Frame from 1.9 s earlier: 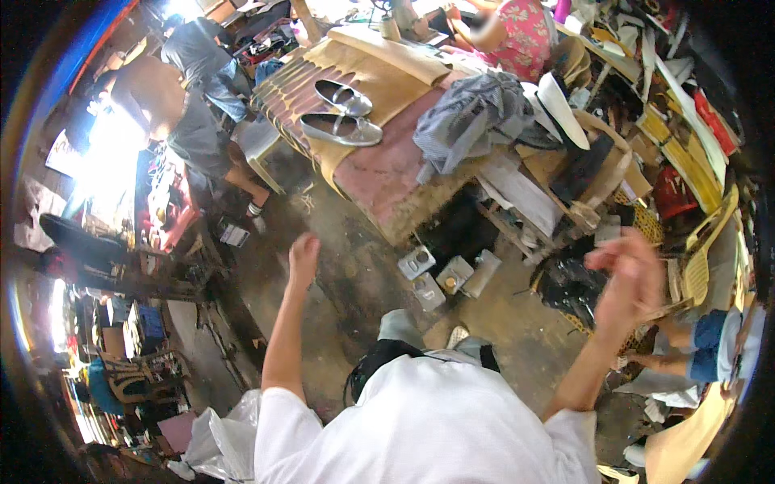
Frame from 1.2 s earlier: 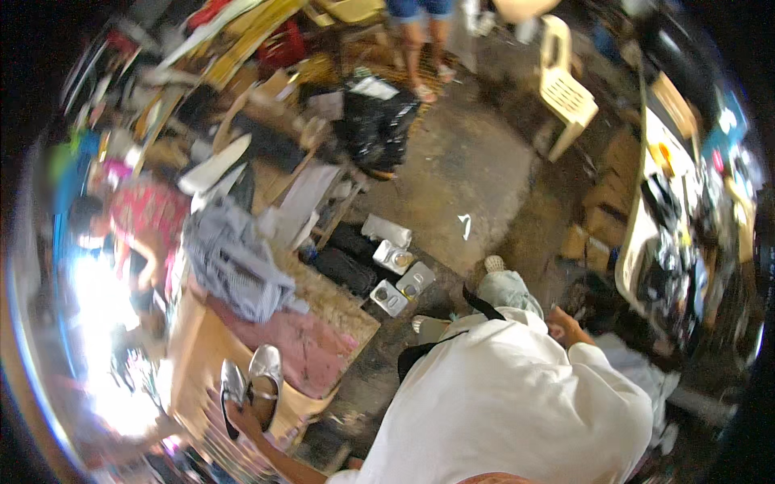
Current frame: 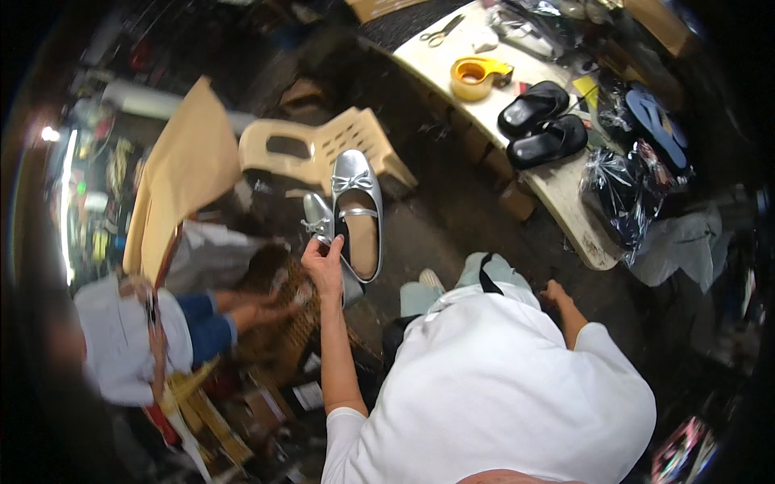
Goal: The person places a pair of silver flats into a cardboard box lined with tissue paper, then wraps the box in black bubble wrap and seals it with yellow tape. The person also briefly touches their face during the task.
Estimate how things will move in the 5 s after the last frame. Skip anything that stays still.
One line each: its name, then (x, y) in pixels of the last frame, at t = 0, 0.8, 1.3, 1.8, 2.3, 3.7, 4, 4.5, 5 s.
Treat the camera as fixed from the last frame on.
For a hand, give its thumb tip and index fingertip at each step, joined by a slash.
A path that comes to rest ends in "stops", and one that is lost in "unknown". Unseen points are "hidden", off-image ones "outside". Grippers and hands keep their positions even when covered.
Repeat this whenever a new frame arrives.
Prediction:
silver ballet flat with bow: (357, 215) (409, 34) outside (427, 12) (458, 27) stops
silver ballet flat with bow: (322, 232) (387, 87) (411, 29) (398, 20) (432, 14) (434, 25) stops
black bubble wrap roll and sheet: (406, 24) (406, 24) (406, 24) (406, 24) (406, 24) (363, 6) (366, 7) outside outside
metal scissors: (441, 33) (441, 33) (441, 33) (446, 31) (456, 78) (450, 67) stops
left hand: (338, 235)/(335, 242) (393, 39)/(397, 42) (400, 3)/(405, 4) (410, 10)/(410, 9) (416, 20)/(426, 23) outside outside outside outside
right hand: (536, 293)/(541, 286) (497, 232)/(494, 235) (450, 217)/(447, 221) (440, 44)/(451, 45) (443, 88)/(452, 94) (405, 20)/(420, 13) (411, 6)/(414, 16) (445, 28)/(462, 22) (431, 18)/(441, 21)

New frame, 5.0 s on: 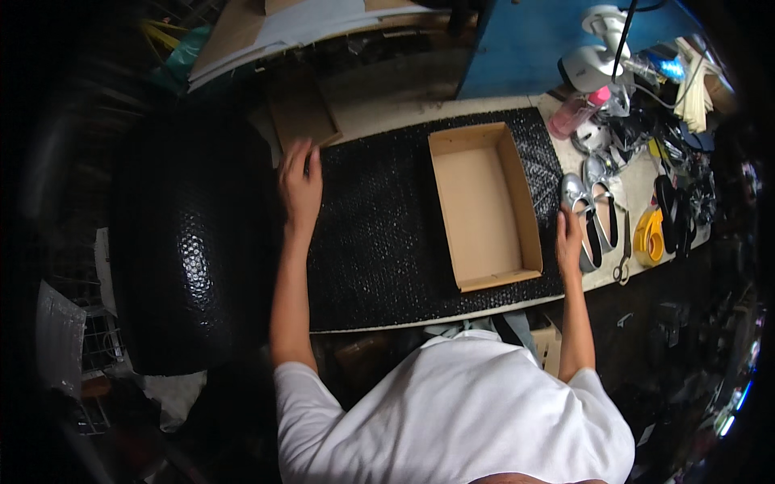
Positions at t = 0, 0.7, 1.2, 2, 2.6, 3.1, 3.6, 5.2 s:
white tissue paper sheet: (309, 24) (310, 19) (340, 14) (377, 188) (439, 183) (488, 212) (437, 221) (495, 232)
left hand: (313, 155)/(306, 143) (335, 8)/(331, 10) (346, 12)/(330, 11) (391, 266)/(381, 259) (421, 245)/(393, 224) (492, 214)/(471, 171) (480, 238)/(469, 185) (478, 280)/(477, 256)
right hand: (562, 215)/(563, 205) (557, 299)/(554, 299) (559, 276)/(554, 274) (412, 155)/(396, 156) (504, 210)/(509, 212) (542, 248)/(548, 249) (550, 265)/(550, 265) (622, 189)/(624, 191)

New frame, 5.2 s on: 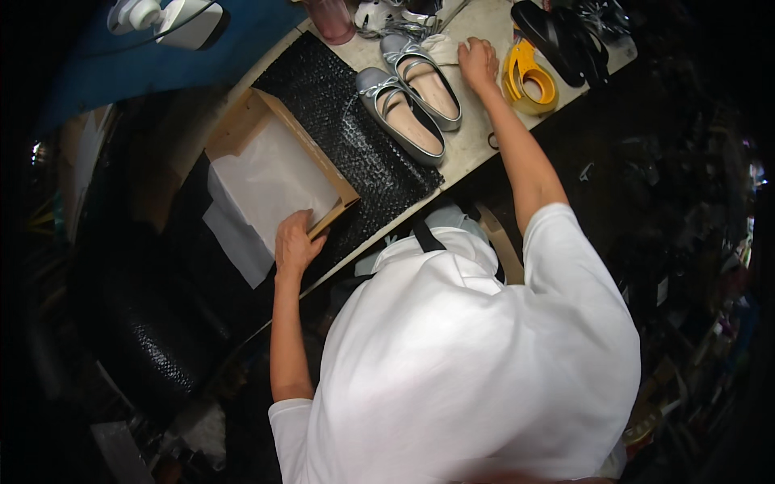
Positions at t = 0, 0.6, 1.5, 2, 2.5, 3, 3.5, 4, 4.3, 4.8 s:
silver ballet flat with bow: (401, 116) (401, 116) (401, 116) (401, 116) (401, 116) (401, 116) (401, 116) (401, 116) (399, 113) (378, 157)
white wiping cloth: (443, 50) (448, 79) (389, 192) (404, 188) (437, 187) (425, 187) (403, 200) (447, 177) (479, 159) (448, 150)
left hand: (324, 232)/(310, 212) (353, 192)/(326, 159) (355, 137)/(367, 138) (350, 139)/(359, 140) (361, 165)/(378, 152) (394, 181)/(411, 177) (368, 181)/(383, 176) (407, 164)/(394, 154) (438, 166)/(421, 143) (384, 219)/(358, 196)
right hand: (459, 44)/(467, 44) (477, 66)/(468, 66) (403, 206)/(383, 186) (432, 172)/(408, 173) (467, 152)/(433, 155) (448, 153)/(428, 156) (432, 183)/(424, 191) (478, 167)/(458, 154) (528, 157)/(509, 138) (455, 170)/(449, 146)

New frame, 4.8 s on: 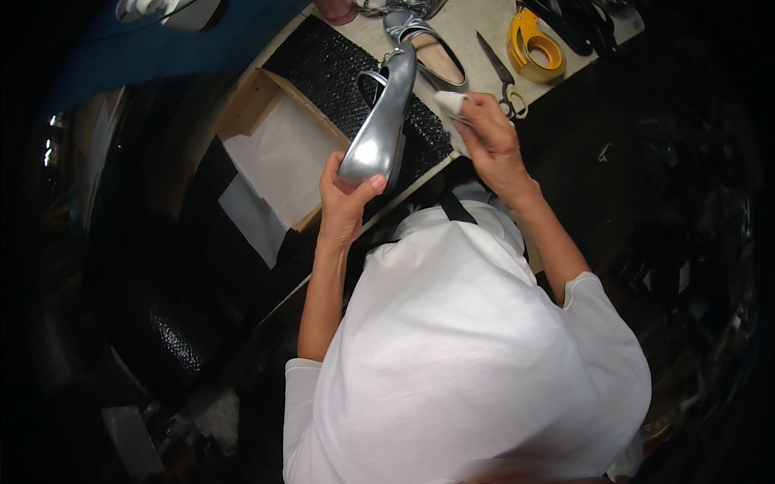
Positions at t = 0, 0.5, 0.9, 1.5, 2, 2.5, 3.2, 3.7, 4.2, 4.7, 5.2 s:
silver ballet flat with bow: (381, 121) (391, 147) (391, 140) (386, 98) (396, 85) stops
white wiping cloth: (454, 114) (464, 61) (479, 81) (493, 124) (485, 94) (468, 23) stops
left hand: (387, 178)/(362, 158) (377, 223)/(364, 189) (393, 226)/(371, 222) (419, 147)/(391, 130) (395, 203)/(388, 181) (322, 222)/(295, 192) (315, 194)/(308, 170) (317, 179)/(307, 159) (328, 184)/(318, 167) (323, 184)/(312, 167) (320, 180)/(308, 166)
right hand: (459, 127)/(449, 102) (476, 83)/(454, 66) (485, 93)/(476, 72) (494, 101)/(491, 85) (489, 64)/(499, 45) (427, 154)/(433, 155) (550, 344)/(568, 354) (502, 381)/(517, 388) (491, 371)/(513, 372) (488, 374)/(516, 381) (486, 376)/(512, 384)

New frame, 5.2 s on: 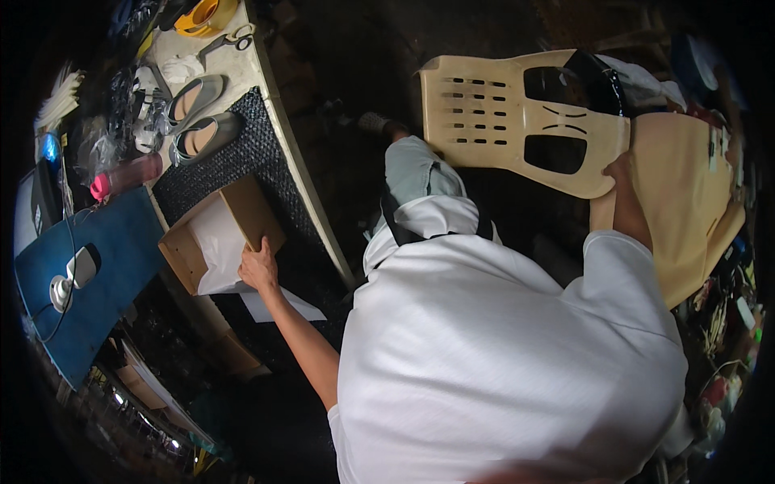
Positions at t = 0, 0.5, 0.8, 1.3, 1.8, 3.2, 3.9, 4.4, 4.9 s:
left hand: (263, 236)/(253, 241) (274, 232)/(258, 235) (279, 221)/(264, 225) (275, 219)/(267, 227) (276, 218)/(266, 225) (272, 226)/(256, 228) stops
right hand: (604, 173)/(628, 150) (602, 157)/(618, 139) (587, 122)/(602, 103) (573, 102)/(587, 83) (577, 104)/(591, 87) (605, 146)/(622, 145) (605, 153)/(618, 150) (604, 155)/(620, 152) (605, 153)/(626, 149)

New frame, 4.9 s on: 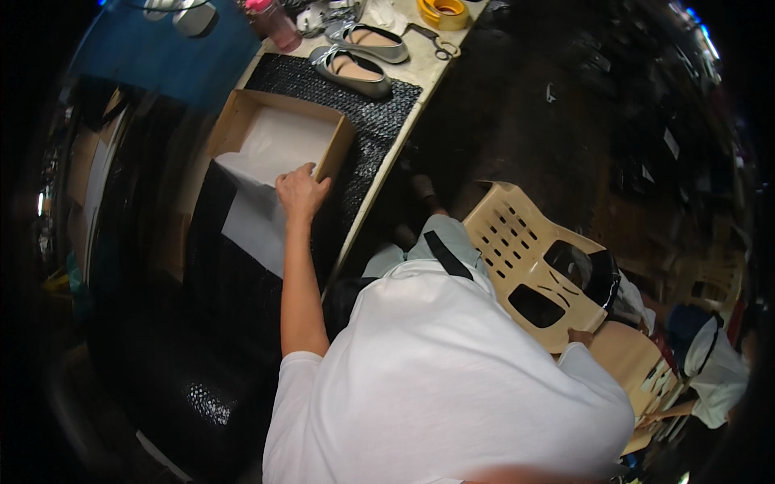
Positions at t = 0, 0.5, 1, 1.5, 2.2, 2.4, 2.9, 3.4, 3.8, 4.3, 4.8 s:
left hand: (326, 180)/(312, 166) (330, 179)/(315, 167) (329, 178)/(315, 167) (326, 179)/(312, 167) (320, 182)/(306, 168) (320, 182)/(306, 168) (316, 178)/(305, 164) (315, 176)/(301, 160) (318, 180)/(306, 165) (324, 181)/(309, 166) (319, 172)/(287, 135)

